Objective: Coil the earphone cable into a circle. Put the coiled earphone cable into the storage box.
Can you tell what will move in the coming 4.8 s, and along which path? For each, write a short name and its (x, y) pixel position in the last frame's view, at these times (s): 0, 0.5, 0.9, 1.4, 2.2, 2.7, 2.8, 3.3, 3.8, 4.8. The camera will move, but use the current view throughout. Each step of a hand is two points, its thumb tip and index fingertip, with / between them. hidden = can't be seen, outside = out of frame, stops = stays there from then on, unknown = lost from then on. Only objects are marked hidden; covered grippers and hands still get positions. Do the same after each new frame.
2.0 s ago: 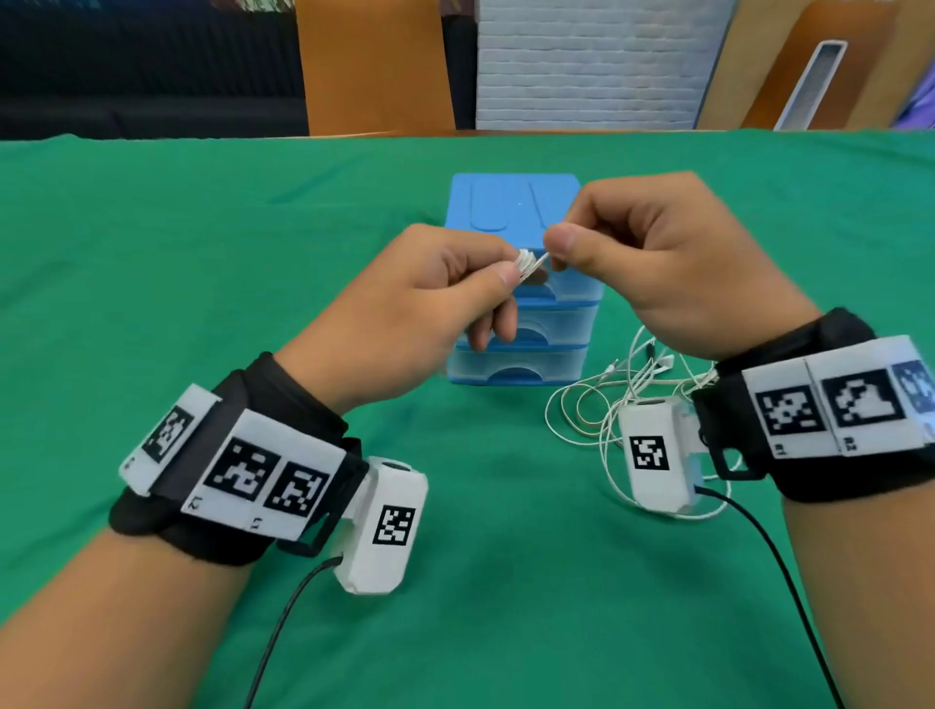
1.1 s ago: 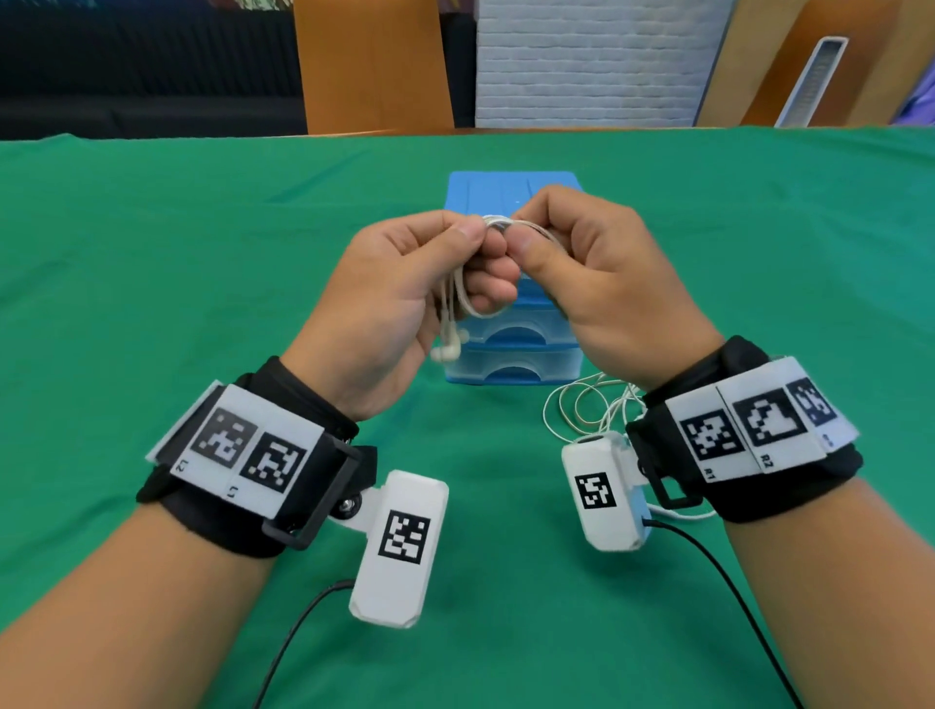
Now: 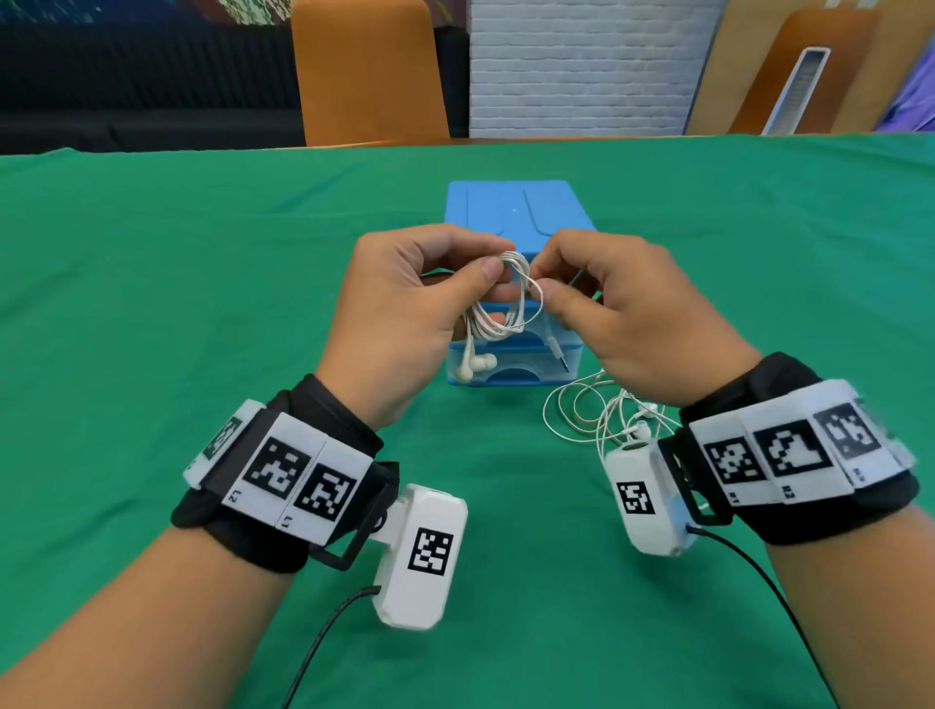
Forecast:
white in-ear earphones: (501, 300) (500, 294) (505, 288) (496, 314) (463, 452) stops
white round-cable earphones: (596, 411) (596, 411) (596, 411) (596, 411) (596, 411) (596, 411) (596, 411) (596, 411) (688, 400) (633, 386)
left hand: (495, 270)/(503, 257) (494, 259)/(502, 244) (487, 265)/(497, 248) (481, 292)/(491, 280) (464, 434)/(448, 425) (478, 410)/(453, 403) (482, 392)/(456, 392) (588, 397)/(592, 388) (613, 449)/(616, 442) (546, 263)/(585, 254)
right hand: (539, 290)/(539, 299) (525, 285)/(519, 280) (530, 274)/(538, 250) (513, 330)/(531, 277) (480, 446)/(472, 418) (484, 433)/(476, 407) (484, 430)/(477, 404) (645, 311)/(614, 299) (661, 276)/(680, 294) (634, 287)/(619, 275)

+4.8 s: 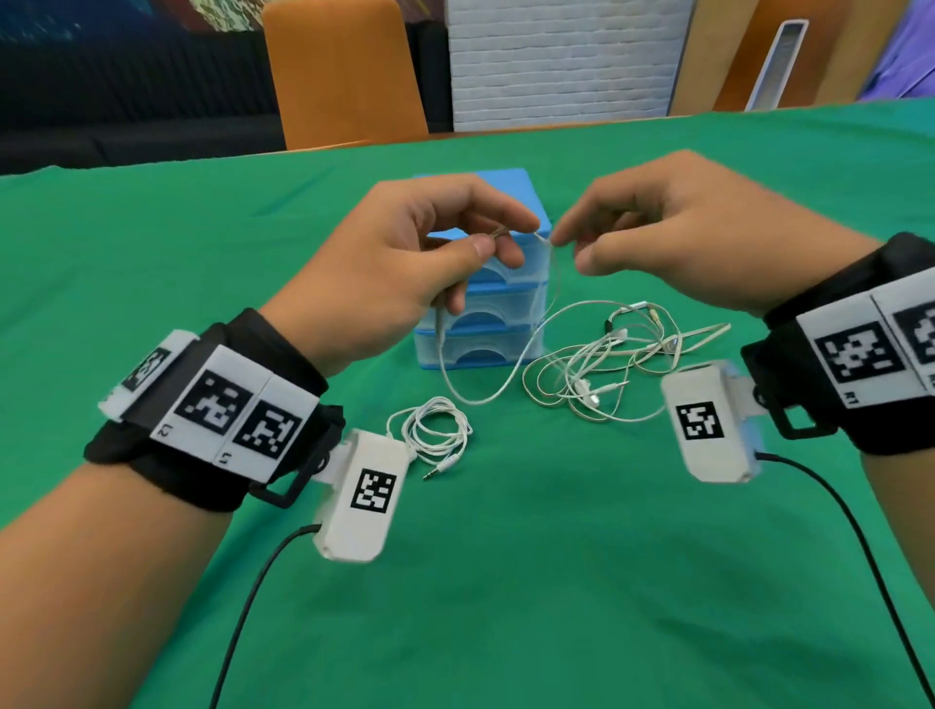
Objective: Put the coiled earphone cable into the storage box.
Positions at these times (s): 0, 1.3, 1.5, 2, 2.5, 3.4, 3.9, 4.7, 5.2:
white round-cable earphones: (533, 344) (528, 297) (499, 316) (447, 320) (463, 211) (500, 232) (498, 191) (469, 220) (458, 263)
left hand: (482, 245)/(518, 234) (439, 199)/(460, 228) (446, 198)/(460, 211) (452, 217)/(484, 192) (439, 223)/(450, 173) (469, 232)/(459, 275) (474, 225)/(501, 253) (417, 204)/(466, 191) (458, 262)/(478, 201)
right hand: (567, 262)/(554, 252) (565, 263)/(598, 299) (515, 284)/(551, 316) (456, 344)/(476, 367) (473, 222)/(465, 173) (543, 216)/(537, 234) (566, 242)/(538, 171) (494, 269)/(494, 312) (484, 287)/(503, 320)

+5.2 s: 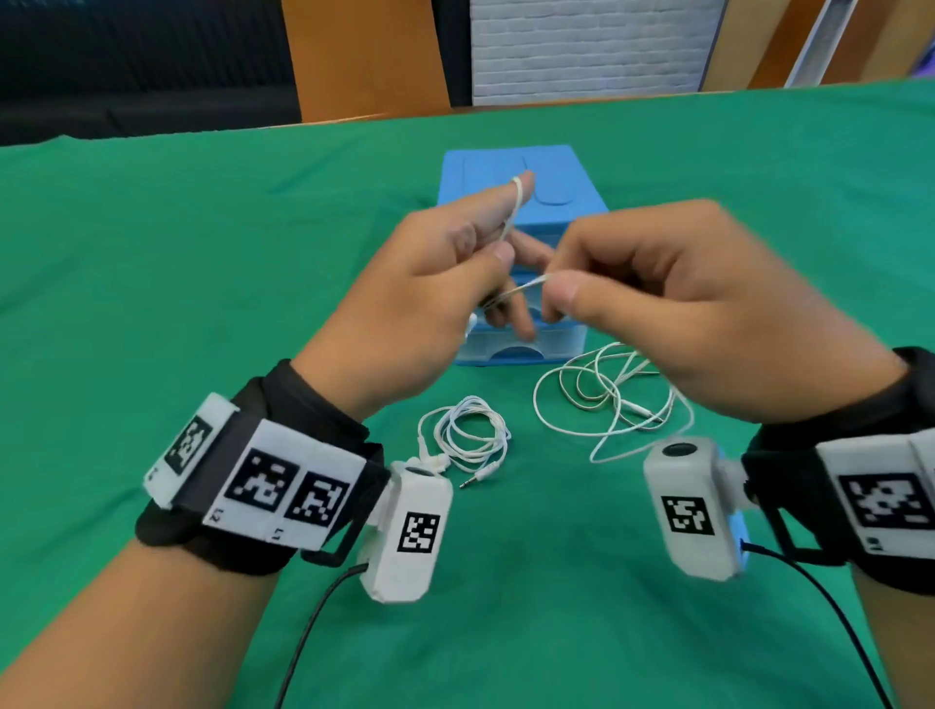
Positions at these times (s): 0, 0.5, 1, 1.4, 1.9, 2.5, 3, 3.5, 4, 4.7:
white round-cable earphones: (511, 256) (505, 272) (521, 252) (552, 256) (485, 255) (494, 265) (518, 233) (445, 213) (458, 230) (462, 240)
left hand: (511, 254)/(533, 183) (526, 223)/(575, 222) (520, 245)/(558, 204) (532, 245)/(578, 288) (475, 205)/(495, 164) (505, 206)/(555, 224) (512, 224)/(540, 176) (405, 159)/(411, 199) (452, 187)/(460, 235) (468, 176)/(505, 175)
right hand: (547, 286)/(565, 324) (573, 247)/(590, 295) (540, 317)/(547, 358) (607, 209)/(622, 256) (513, 345)/(523, 383) (564, 250)/(583, 303) (569, 276)/(568, 316) (621, 241)/(625, 286) (688, 217)/(661, 168) (522, 305)/(515, 336)

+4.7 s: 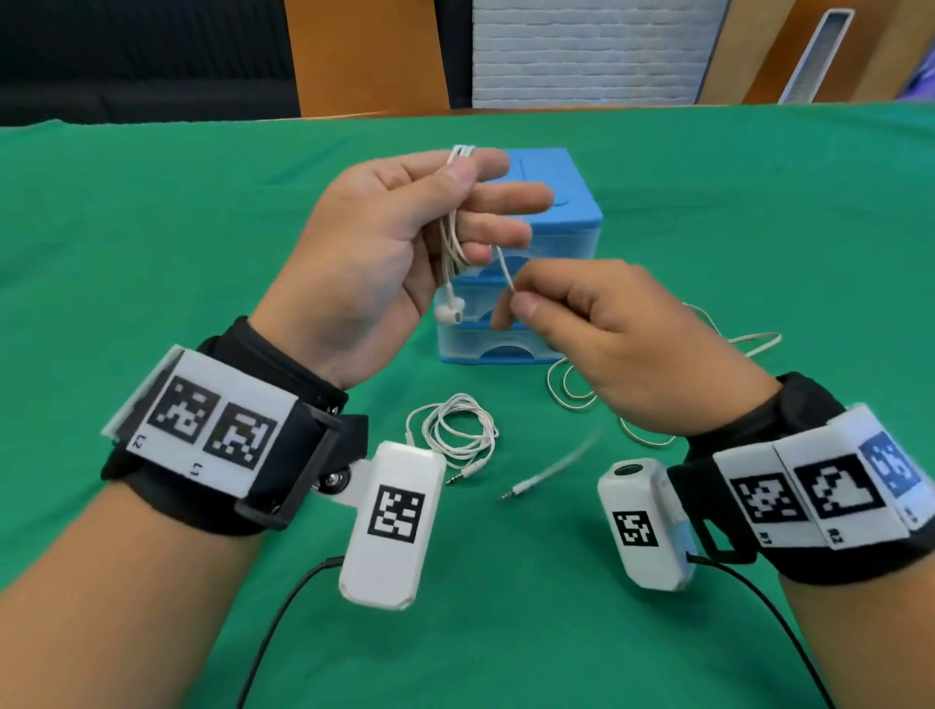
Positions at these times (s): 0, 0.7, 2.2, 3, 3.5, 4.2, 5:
white round-cable earphones: (457, 234) (515, 280) (507, 253) (525, 265) (530, 261) (490, 239) (514, 291)
left hand: (465, 170)/(502, 171) (507, 229)/(526, 289) (487, 212)/(485, 209) (504, 234)/(503, 225) (501, 229)/(503, 224) (465, 197)/(461, 191) (503, 257)/(504, 244)
right hand: (515, 302)/(507, 332) (545, 227)/(537, 237) (557, 267)/(551, 258) (552, 262)/(584, 211) (568, 264)/(565, 219) (527, 317)/(539, 229) (546, 276)/(543, 255)

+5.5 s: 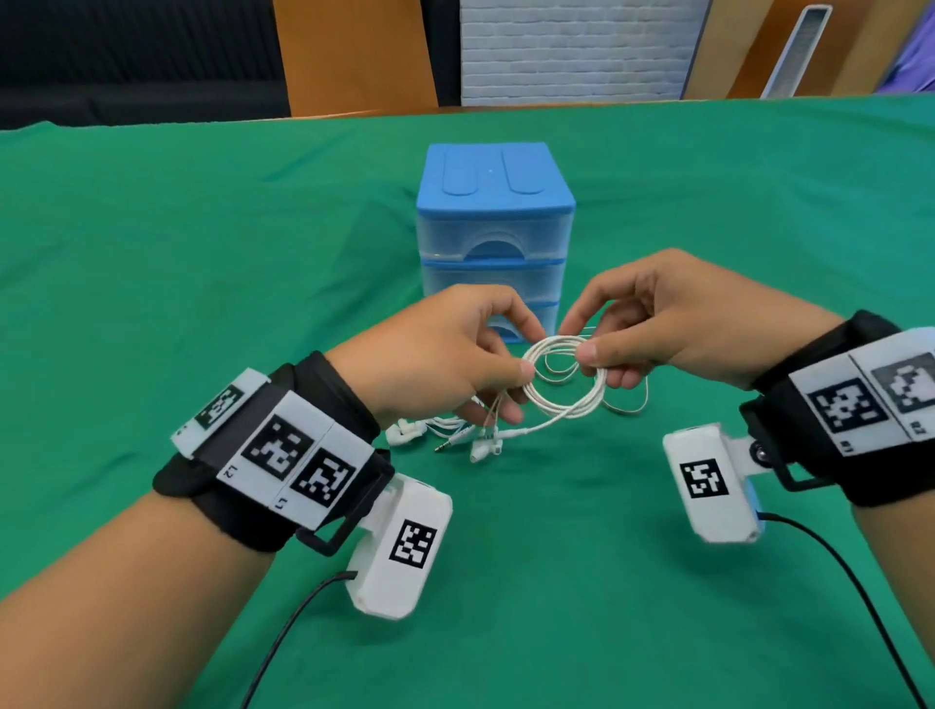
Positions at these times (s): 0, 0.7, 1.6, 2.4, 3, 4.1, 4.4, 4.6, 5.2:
white round-cable earphones: (560, 380) (545, 433) stops
cream flat-cable earphones: (621, 392) (621, 392) (621, 392) (684, 294) (648, 212) (629, 171) (614, 200) (604, 249) (604, 214)
left hand: (533, 370)/(537, 347) (532, 377)/(533, 378) (533, 335)/(545, 338) (610, 283)/(604, 278) (530, 197)/(543, 218) (555, 181)/(565, 221) (540, 198)/(538, 248) (565, 204)/(565, 245) (541, 194)/(543, 231)
right hand: (577, 354)/(571, 342) (567, 405)/(559, 395) (616, 342)/(599, 322) (620, 230)/(629, 230) (656, 263)/(659, 271) (648, 159)/(664, 185) (654, 200)/(666, 223) (643, 227)/(619, 211) (620, 267)/(603, 256)

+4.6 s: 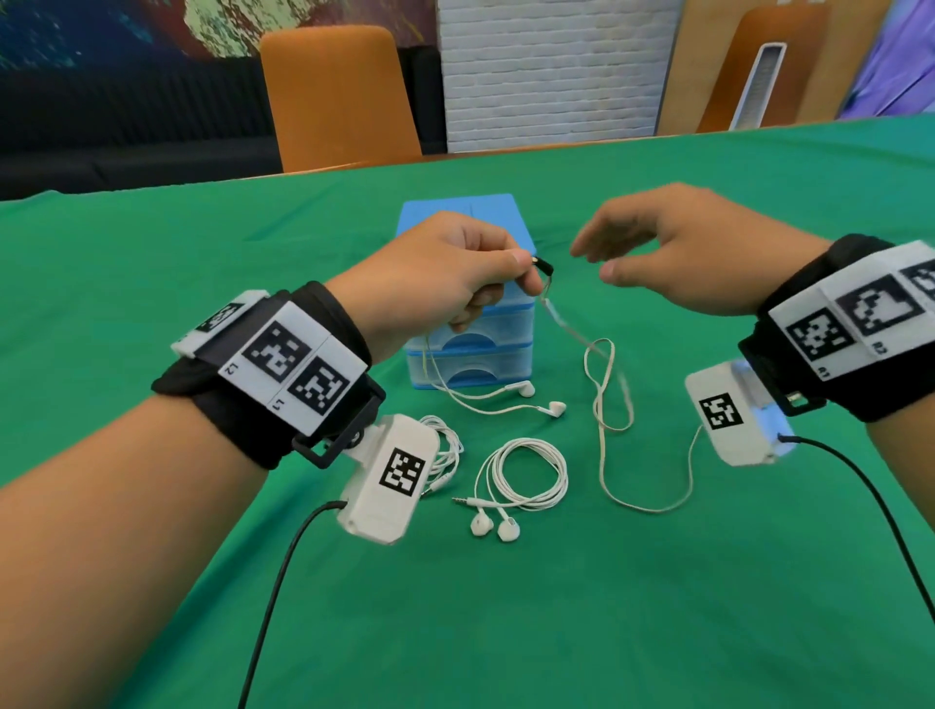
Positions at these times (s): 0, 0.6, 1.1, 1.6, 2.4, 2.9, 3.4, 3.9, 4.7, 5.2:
cream flat-cable earphones: (552, 304) (554, 270) (547, 257) (520, 252) (526, 208) (536, 208) (505, 196) (449, 220) (431, 244) (430, 279)
left hand: (522, 260)/(526, 295) (499, 251)/(504, 284) (491, 256)/(497, 281) (515, 248)/(509, 281) (487, 213)/(491, 255) (473, 214)/(468, 261) (481, 197)/(507, 231) (405, 203)/(442, 181) (430, 230)/(461, 269) (441, 233)/(478, 270)
right hand: (600, 273)/(577, 259) (582, 310)/(566, 301) (589, 262)/(580, 285) (519, 246)/(521, 253) (556, 200)/(555, 232) (628, 191)/(620, 222) (511, 208)/(515, 246) (504, 273)/(510, 313) (448, 214)/(487, 249) (479, 232)/(496, 280)

